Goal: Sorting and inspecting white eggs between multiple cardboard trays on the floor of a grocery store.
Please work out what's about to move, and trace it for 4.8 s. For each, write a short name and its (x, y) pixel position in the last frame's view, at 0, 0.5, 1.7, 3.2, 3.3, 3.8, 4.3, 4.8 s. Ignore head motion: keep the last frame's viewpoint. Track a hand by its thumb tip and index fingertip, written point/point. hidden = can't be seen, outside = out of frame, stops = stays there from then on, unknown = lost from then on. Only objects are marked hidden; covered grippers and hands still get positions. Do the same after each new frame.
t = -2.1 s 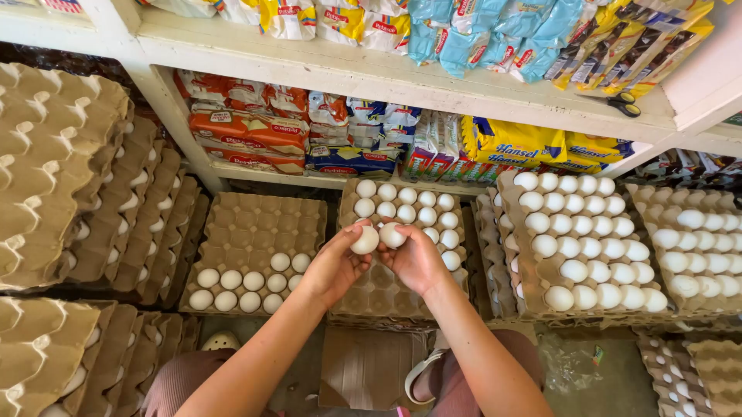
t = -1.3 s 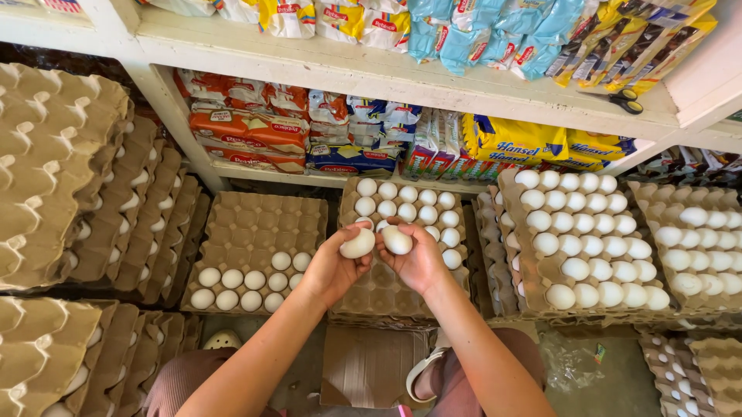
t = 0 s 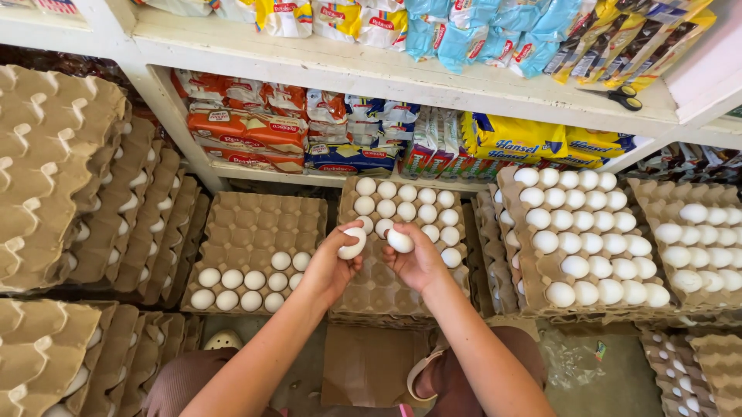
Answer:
white egg: (351, 242) (340, 238) (228, 254) stops
white egg: (400, 240) (394, 242) (269, 250) (248, 257) stops
white egg: (364, 225) (364, 225) (364, 225) (364, 225) (366, 225) (349, 208) (332, 213) (324, 231)
white egg: (384, 227) (384, 227) (384, 227) (384, 227) (382, 229) (381, 218) (369, 229) (366, 241)
left hand: (352, 239)/(359, 224) (328, 224)/(350, 235) (253, 257)/(235, 235) (350, 222)/(344, 201) (365, 240)/(366, 213) (353, 217)/(342, 198) (313, 213)/(328, 202) (307, 221)/(330, 212)
right hand: (399, 225)/(395, 229) (398, 228)/(389, 227) (270, 256)/(279, 236) (394, 242)/(385, 222) (395, 243)/(388, 222) (377, 226)/(383, 206) (385, 216)/(362, 207) (373, 225)/(355, 228)

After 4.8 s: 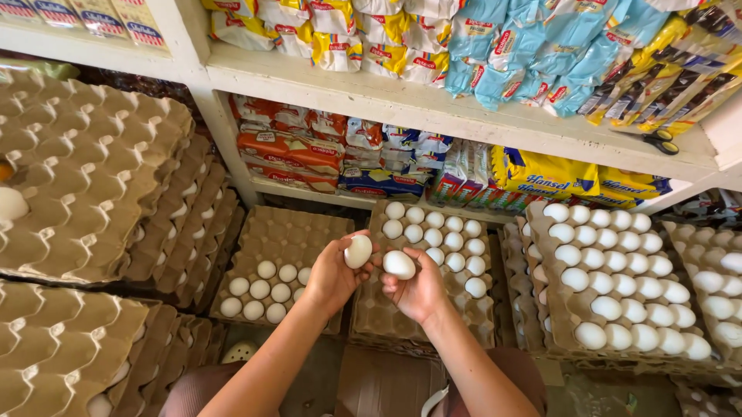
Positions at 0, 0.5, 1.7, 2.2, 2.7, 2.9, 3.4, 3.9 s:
left hand: (347, 240)/(368, 233) (348, 239)/(360, 237) (360, 242)/(367, 234) (360, 238)/(362, 244) (358, 243)/(359, 244) (361, 246)/(356, 235) (350, 241)/(367, 241) (362, 236)/(363, 248)
right hand: (408, 249)/(390, 250) (402, 249)/(392, 252) (394, 262)/(387, 254) (400, 252)/(393, 247) (392, 269)/(397, 249) (393, 261)/(389, 250) (394, 254)/(390, 245) (403, 247)/(397, 257)

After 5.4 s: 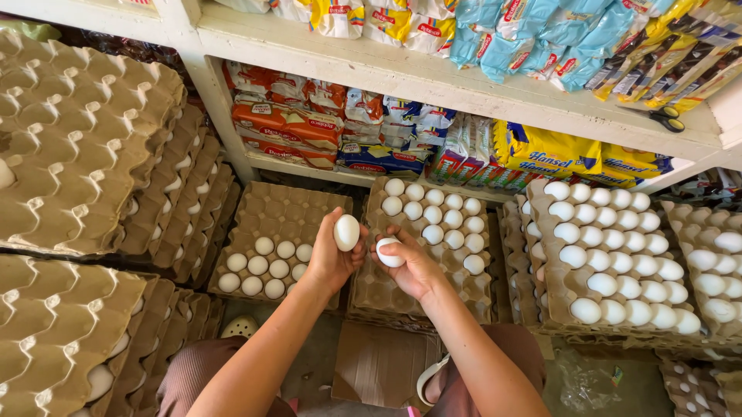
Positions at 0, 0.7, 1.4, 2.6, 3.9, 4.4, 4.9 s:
white egg: (347, 233) (346, 232) (307, 225) (313, 234) stops
white egg: (391, 251) (388, 243) (341, 228) (329, 240) (337, 235) stops
white egg: (432, 234) (432, 234) (432, 234) (432, 234) (432, 234) (442, 233) (423, 198)
white egg: (454, 239) (454, 239) (454, 239) (454, 239) (454, 239) (464, 236) (478, 217)
left hand: (336, 210)/(361, 232) (347, 212)/(357, 221) (320, 231)/(301, 217) (316, 242)/(305, 227) (431, 246)/(442, 227) (430, 246)/(436, 221) (409, 199)/(416, 195)
right hand: (385, 249)/(388, 232) (392, 234)/(383, 229) (337, 243)/(341, 220) (342, 246)/(334, 235) (462, 255)/(456, 232) (457, 249)/(462, 227) (487, 213)/(469, 211)

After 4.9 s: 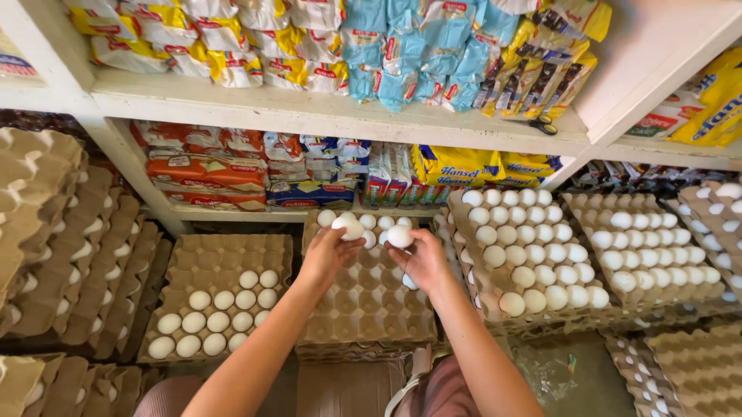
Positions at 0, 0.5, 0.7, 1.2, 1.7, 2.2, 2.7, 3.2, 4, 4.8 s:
white egg: (348, 227) (317, 268) (326, 265) (318, 263) (313, 267) (317, 274) (317, 271) (319, 270) (323, 267) (318, 272)
white egg: (400, 236) (361, 264) (353, 268) (348, 260) (350, 257) (353, 263) (354, 264) (355, 267) (364, 269) (365, 272)
left hand: (340, 229)/(347, 224) (311, 253)/(327, 262) (321, 249)/(332, 273) (309, 248)/(328, 248) (312, 250)/(316, 259) (317, 255)/(324, 254) (322, 260)/(318, 253) (304, 247)/(322, 258) (318, 256)/(327, 249) (306, 249)/(331, 262)
right hand: (414, 231)/(400, 231) (360, 248)/(356, 254) (354, 252)/(347, 263) (358, 244)/(341, 245) (350, 253)/(346, 244) (361, 246)/(348, 250) (351, 262)/(356, 247) (359, 244)/(348, 249) (363, 251)/(364, 251) (368, 246)/(365, 255)

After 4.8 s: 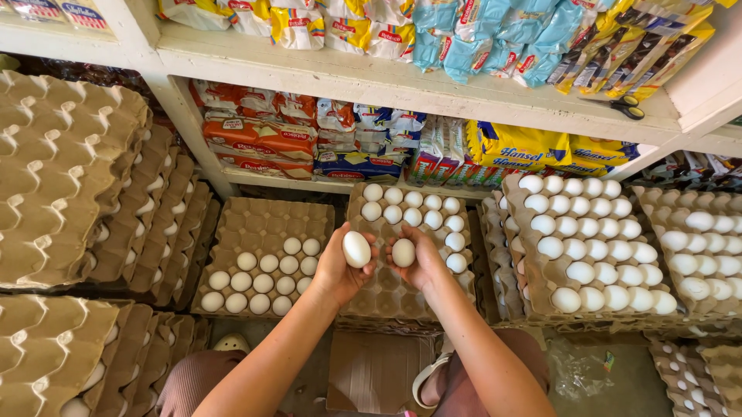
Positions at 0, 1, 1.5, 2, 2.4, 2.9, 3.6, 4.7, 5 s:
white egg: (356, 249) (381, 276) (370, 256) (366, 250) (366, 252) (356, 244) (225, 246) (253, 243) (246, 246)
white egg: (403, 253) (397, 248) (392, 239) (384, 232) (402, 234) (402, 239) (356, 242) (270, 247) (265, 249)
left hand: (344, 224)/(369, 239) (401, 253)/(401, 257) (397, 250)/(391, 252) (389, 252)/(368, 226) (372, 244)/(364, 228) (348, 234)/(367, 230) (227, 241)/(217, 248) (253, 254)/(235, 244) (258, 242)/(240, 234)
right hand: (406, 226)/(403, 234) (399, 230)/(405, 224) (426, 219)/(419, 232) (384, 239)/(388, 218) (415, 218)/(395, 221) (413, 217)/(397, 227) (365, 244)/(364, 229) (284, 255)/(272, 241) (282, 260)/(271, 245)

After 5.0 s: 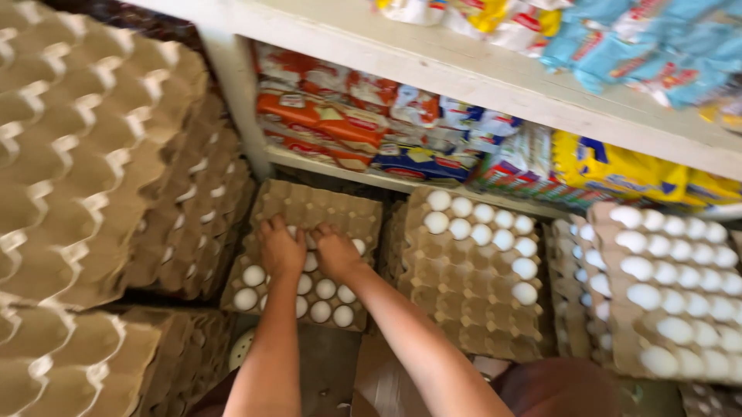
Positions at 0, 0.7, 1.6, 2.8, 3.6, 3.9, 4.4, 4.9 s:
white egg: (524, 269) (524, 269) (513, 270) (417, 260) (405, 266) (398, 269) (403, 257) (413, 251)
white egg: (524, 293) (524, 293) (543, 297) (455, 265) (455, 276) (456, 282) (458, 276) (460, 268)
left hand: (299, 229)/(281, 216) (489, 261)/(497, 243) (490, 266)/(510, 253) (396, 236)/(417, 240) (388, 232)/(409, 243) (388, 238)/(399, 251) (402, 241)/(395, 233) (403, 244)/(405, 226)
right hand: (323, 251)/(313, 234) (514, 285)/(532, 269) (520, 290)/(526, 278) (460, 249)/(437, 245) (442, 271)/(430, 238) (433, 283)/(440, 253) (437, 277)/(432, 241) (449, 264)/(441, 233)

